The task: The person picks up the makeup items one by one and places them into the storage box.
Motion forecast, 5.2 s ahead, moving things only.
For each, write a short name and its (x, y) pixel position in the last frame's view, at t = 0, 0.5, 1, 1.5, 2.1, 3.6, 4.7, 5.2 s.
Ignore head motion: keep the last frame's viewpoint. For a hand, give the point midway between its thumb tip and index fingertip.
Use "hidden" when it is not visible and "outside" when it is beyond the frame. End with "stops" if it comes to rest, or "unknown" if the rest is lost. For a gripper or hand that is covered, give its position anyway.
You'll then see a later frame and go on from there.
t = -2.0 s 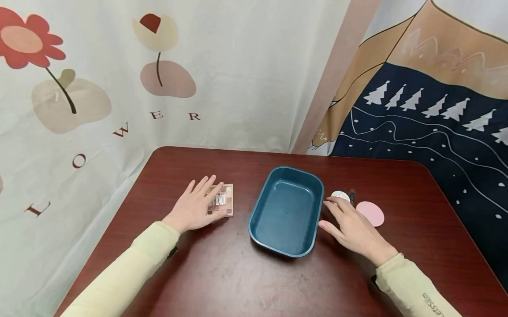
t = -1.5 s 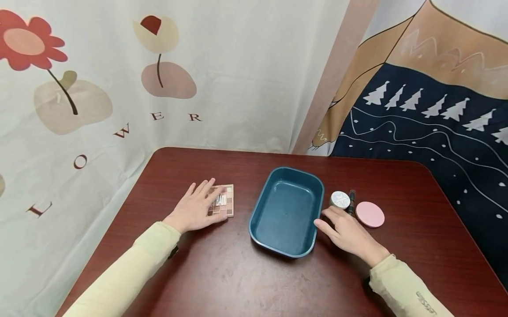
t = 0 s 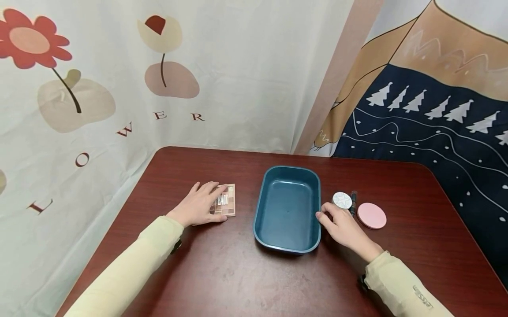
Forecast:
square eyeshadow palette: (221, 200) (221, 200) (222, 200) (222, 200) (224, 198) (238, 189) (263, 188) (276, 193)
left hand: (218, 202) (218, 201) (218, 201) (219, 200) (220, 199) (234, 192) (260, 192) (274, 196)

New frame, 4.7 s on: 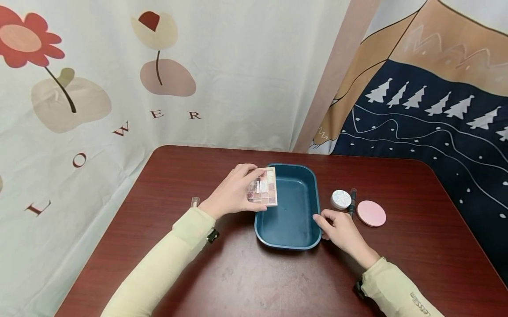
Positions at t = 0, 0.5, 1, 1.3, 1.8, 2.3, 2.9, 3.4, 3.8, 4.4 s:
square eyeshadow palette: (261, 187) (275, 192) (284, 196) (286, 199) (286, 205) (284, 208) (282, 208) stops
left hand: (258, 191) (273, 195) (282, 199) (284, 202) (285, 208) (283, 212) (280, 213) (282, 212) (281, 205) (262, 200)

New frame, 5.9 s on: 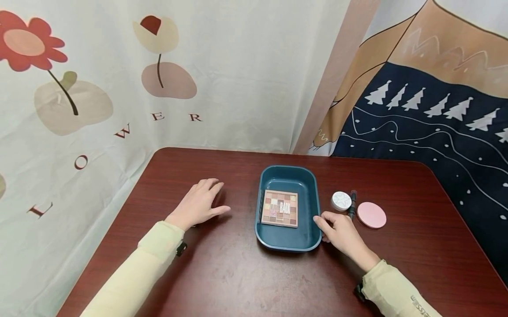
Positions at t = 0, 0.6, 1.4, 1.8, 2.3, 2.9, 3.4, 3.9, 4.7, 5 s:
metallic lipstick tube: hidden hidden hidden hidden (198, 212) (211, 200) (224, 198) (238, 197) hidden hidden
left hand: (218, 196) (204, 195) (195, 200) (194, 200) (195, 203) (210, 196) (224, 192) (240, 194) (265, 202) (272, 206)

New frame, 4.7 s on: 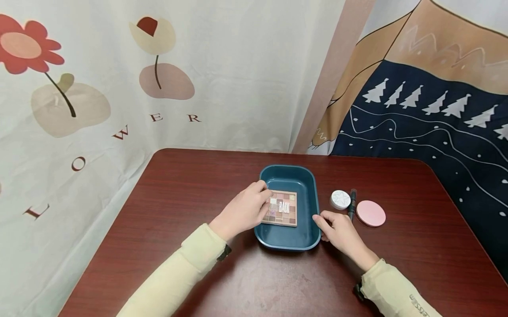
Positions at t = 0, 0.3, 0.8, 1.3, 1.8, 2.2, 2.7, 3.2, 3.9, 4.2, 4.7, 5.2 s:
left hand: (263, 201) (270, 205) (272, 213) (275, 222) (277, 226) (279, 225) (275, 222) (265, 214) (254, 206) stops
right hand: (311, 225) (311, 225) (311, 225) (311, 225) (311, 225) (311, 225) (311, 225) (311, 225) (311, 225) (311, 224) (314, 221) (323, 207)

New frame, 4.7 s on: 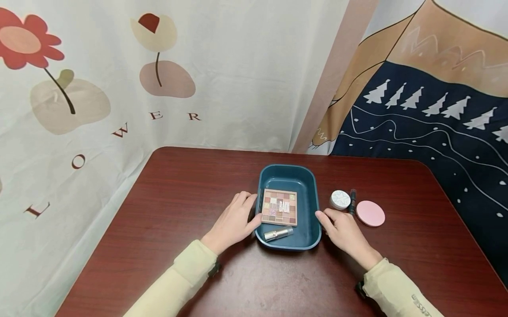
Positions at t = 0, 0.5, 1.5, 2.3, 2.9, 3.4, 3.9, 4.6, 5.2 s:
small round white-lidded jar: (340, 200) (340, 200) (339, 199) (339, 199) (335, 197) (331, 196) (325, 198) (317, 202) (309, 209)
right hand: (314, 221) (324, 207) (333, 199) (332, 197) (328, 195) (324, 196) (317, 197) (308, 202) (299, 210)

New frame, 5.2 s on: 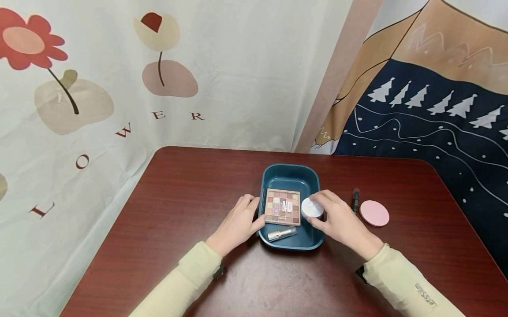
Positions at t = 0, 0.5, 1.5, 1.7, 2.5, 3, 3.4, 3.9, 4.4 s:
small round white-lidded jar: (312, 209) (306, 212) (300, 215) stops
right hand: (303, 210) (296, 214) (290, 216) (290, 216) (295, 212) (315, 201) (329, 204) (339, 209) (345, 213)

